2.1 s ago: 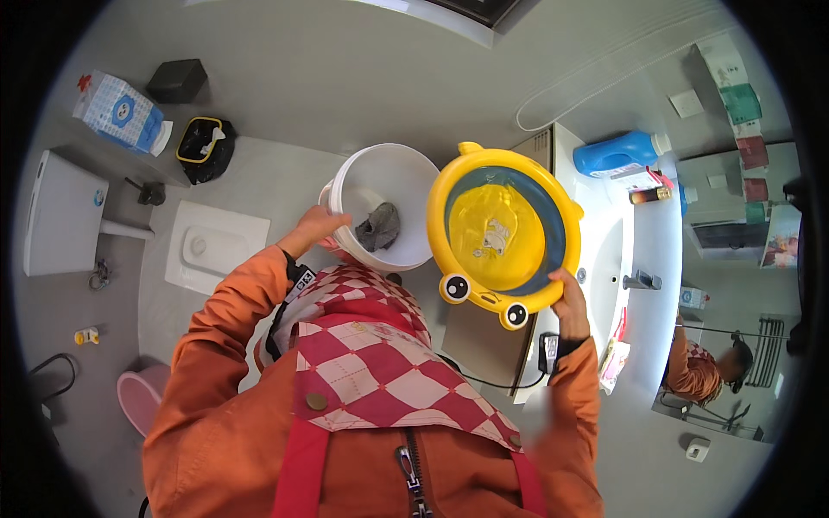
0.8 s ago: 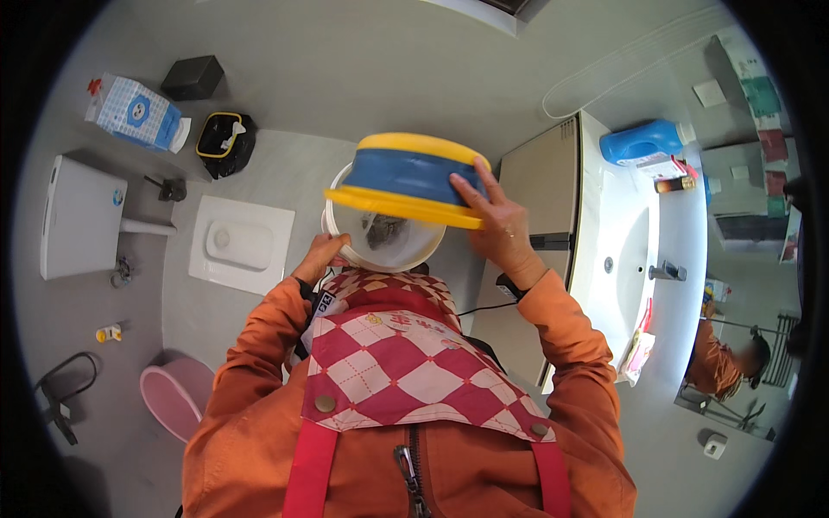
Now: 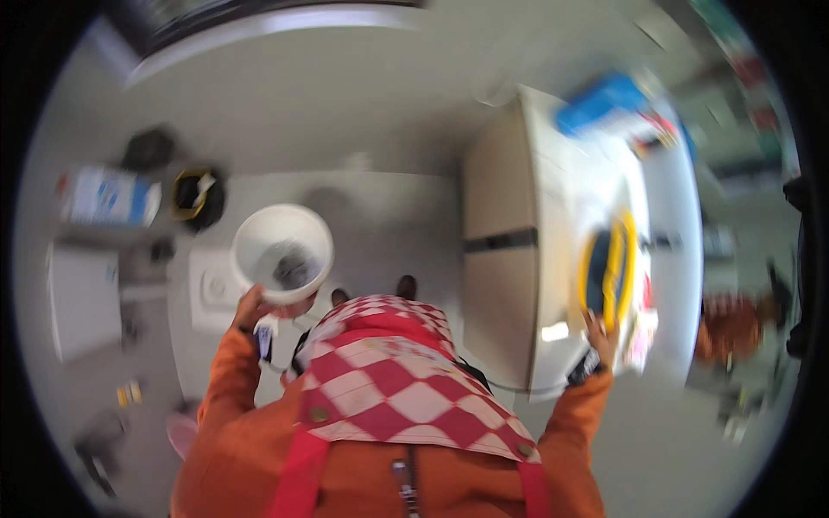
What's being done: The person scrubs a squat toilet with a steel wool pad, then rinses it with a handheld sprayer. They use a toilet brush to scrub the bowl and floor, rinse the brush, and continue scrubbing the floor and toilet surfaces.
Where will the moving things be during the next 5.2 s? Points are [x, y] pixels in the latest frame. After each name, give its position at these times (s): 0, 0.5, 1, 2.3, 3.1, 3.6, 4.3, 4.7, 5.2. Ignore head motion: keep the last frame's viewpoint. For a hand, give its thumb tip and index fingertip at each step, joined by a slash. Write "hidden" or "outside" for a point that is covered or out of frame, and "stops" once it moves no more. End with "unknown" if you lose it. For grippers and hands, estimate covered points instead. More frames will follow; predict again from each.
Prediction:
white plastic bucket with red label: [282, 256] [268, 294] [259, 337] [285, 388] [229, 366] [227, 356] [229, 336] stops
yellow and blue frog basin: [609, 272] [592, 249] hidden hidden hidden hidden hidden hidden hidden
steel wool pad: [140, 322] [140, 322] [140, 322] [140, 322] [149, 312] [172, 309] [190, 238] [217, 247] [246, 264]
left hand: [261, 288]/[267, 287] [262, 322]/[267, 323] [269, 361]/[275, 360] [319, 391]/[325, 386] [255, 372]/[258, 371] [251, 360]/[256, 358] [245, 317]/[250, 315] [247, 252]/[251, 253] [241, 255]/[245, 257]
right hand: [597, 318]/[602, 310] [604, 276]/[603, 277] [513, 129]/[505, 129] [160, 274]/[163, 274] [152, 301]/[150, 295] [184, 283]/[183, 283] [212, 216]/[208, 219] [238, 232]/[232, 236] [265, 253]/[265, 256]

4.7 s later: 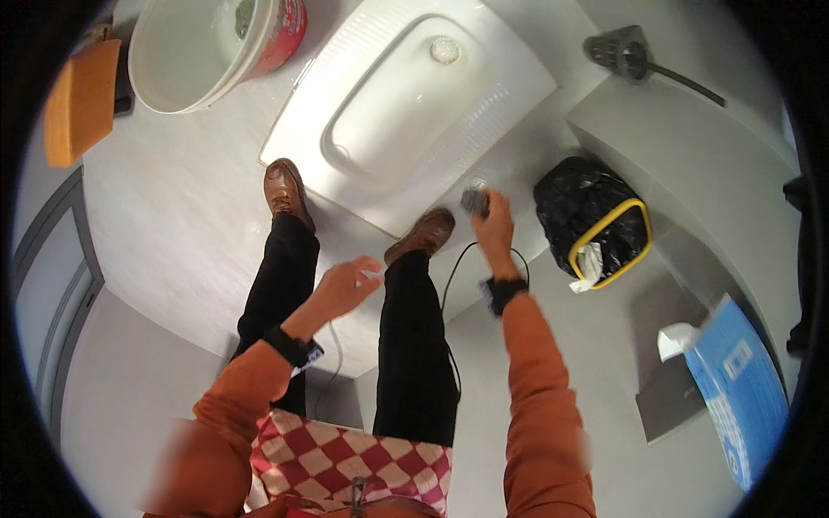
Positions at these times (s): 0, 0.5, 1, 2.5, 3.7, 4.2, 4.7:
steel wool pad: [475, 202] [406, 156] [392, 181] [424, 160] hidden hidden hidden
left hand: [380, 280]/[378, 269] [377, 279]/[376, 266] [373, 266]/[371, 257] [367, 261]/[366, 250] [158, 218]/[164, 214] [141, 281]/[151, 269] [139, 326]/[147, 310]
right hand: [478, 211]/[484, 190] [410, 176]/[406, 170] [400, 195]/[397, 185] [444, 178]/[450, 161] unknown

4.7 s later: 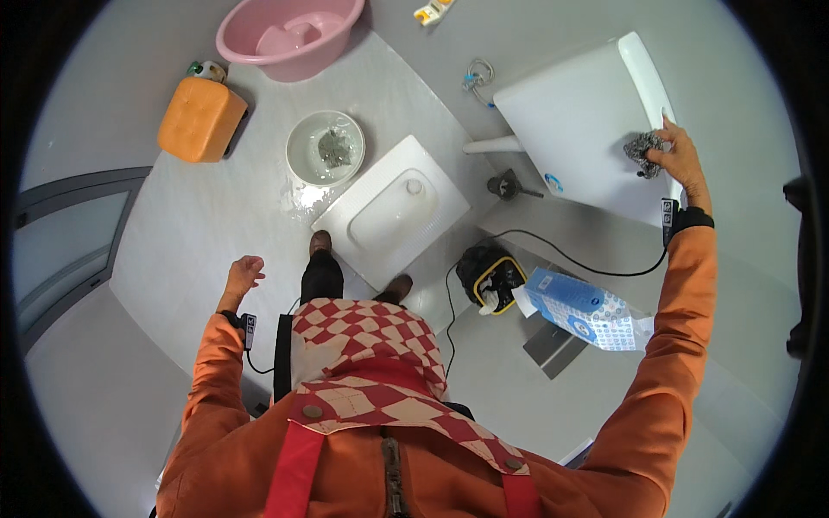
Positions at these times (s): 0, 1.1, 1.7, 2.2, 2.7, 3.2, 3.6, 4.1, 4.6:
white plastic bucket with red label: [325, 149] [325, 149] [313, 156] [315, 184] [305, 200] [324, 198] stops
steel wool pad: [645, 153] [461, 229] [409, 271] [401, 269] [402, 263] [388, 229] [434, 223] [417, 116] [436, 86]
left hand: [261, 262]/[260, 261] [273, 224]/[270, 222] [291, 180]/[289, 185] [308, 226]/[310, 228] [276, 233]/[275, 236] [298, 241]/[300, 245] [319, 242]/[323, 248] [312, 256]/[315, 260] [317, 252]/[321, 259]
right hand: [651, 153]/[656, 123] [466, 239]/[472, 222] [413, 281]/[417, 264] [405, 277]/[409, 263] [405, 270]/[408, 259] [393, 241]/[396, 227] [436, 234]/[447, 224] [432, 124]/[426, 115] [437, 100]/[432, 87]

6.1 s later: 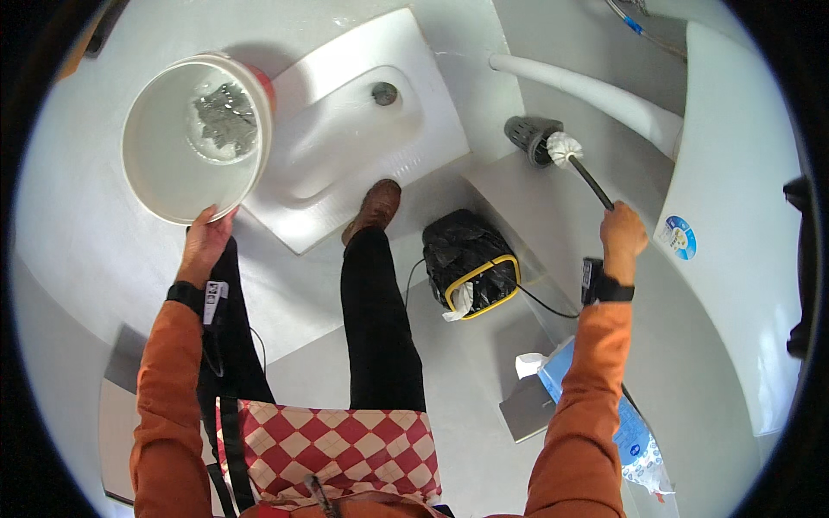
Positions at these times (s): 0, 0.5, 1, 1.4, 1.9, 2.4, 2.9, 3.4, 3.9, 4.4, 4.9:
white plastic bucket with red label: [198, 139] [182, 106] [164, 130] stops
toilet brush with dark handle: [584, 175] [435, 150] [467, 158] [428, 112] [450, 144] [457, 127] [453, 141] [360, 208] [312, 207] [355, 184] [315, 181]
left hand: [214, 205]/[223, 202] [186, 159]/[204, 158] [268, 214]/[290, 214] [287, 220]/[306, 224] [293, 221]/[313, 225] [296, 221]/[316, 225] [247, 208]/[265, 205] [236, 207]/[256, 201] [238, 209]/[257, 204] [242, 208]/[264, 205] [256, 212]/[279, 213]
right hand: [611, 215]/[617, 208] [468, 195]/[466, 173] [478, 204]/[482, 182] [477, 163]/[461, 137] [495, 177]/[479, 159] [517, 157]/[492, 135] [493, 182]/[484, 161] [402, 238]/[392, 219] [332, 242]/[332, 228] [390, 182]/[376, 179] [340, 208]/[339, 194]

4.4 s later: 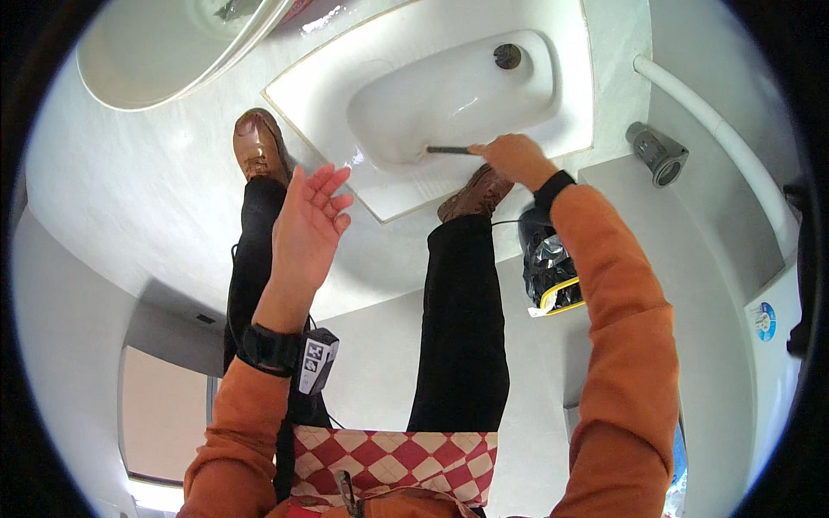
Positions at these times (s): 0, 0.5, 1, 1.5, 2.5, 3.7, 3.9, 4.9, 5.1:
toilet brush with dark handle: [443, 150] [391, 138] [496, 74] [454, 115] [537, 117] [511, 78] [454, 42] [438, 184] [451, 184]
left hand: [299, 173]/[331, 171] [320, 180]/[353, 185] [317, 174]/[348, 179] [314, 172]/[347, 174] [316, 170]/[352, 175] [311, 159]/[347, 163] [303, 154]/[343, 157] [382, 198]/[404, 210] [394, 201]/[412, 214]
right hand: [487, 156]/[469, 147] [419, 176]/[418, 158] [488, 98]/[484, 95] [494, 163]/[484, 134] [559, 137]/[556, 135] [524, 143]/[528, 119] [489, 124]/[494, 95] [452, 245]/[456, 218] [464, 251]/[467, 223]

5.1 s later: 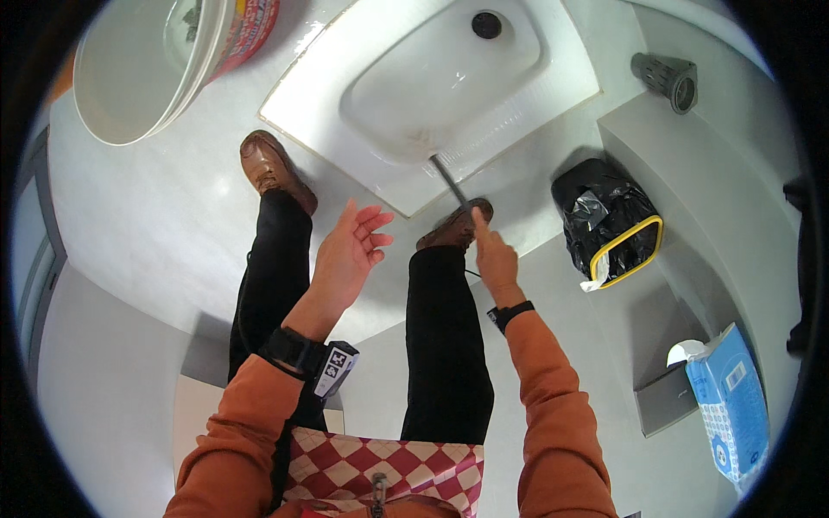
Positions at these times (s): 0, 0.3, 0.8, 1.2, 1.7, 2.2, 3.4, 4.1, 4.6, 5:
toilet brush with dark handle: [444, 175] [405, 197] [428, 172] [598, 95] [577, 129] [567, 135] [554, 18] [586, 61] outside [612, 20]
left hand: [349, 205]/[378, 213] [358, 204]/[385, 214] [387, 202]/[413, 216] [374, 191]/[403, 203] [378, 190]/[406, 202] [381, 189]/[408, 202] [368, 176]/[398, 186] [340, 155]/[380, 166] [287, 141]/[333, 145] [368, 131]/[409, 138]
right hand: [480, 244]/[471, 212] [471, 233]/[449, 210] [462, 222]/[459, 195] [591, 161]/[601, 141] [553, 173]/[564, 165] [542, 177]/[552, 170] [547, 64]/[558, 52] [569, 85]/[574, 78] [623, 30]/[626, 13] [635, 76]/[631, 64]

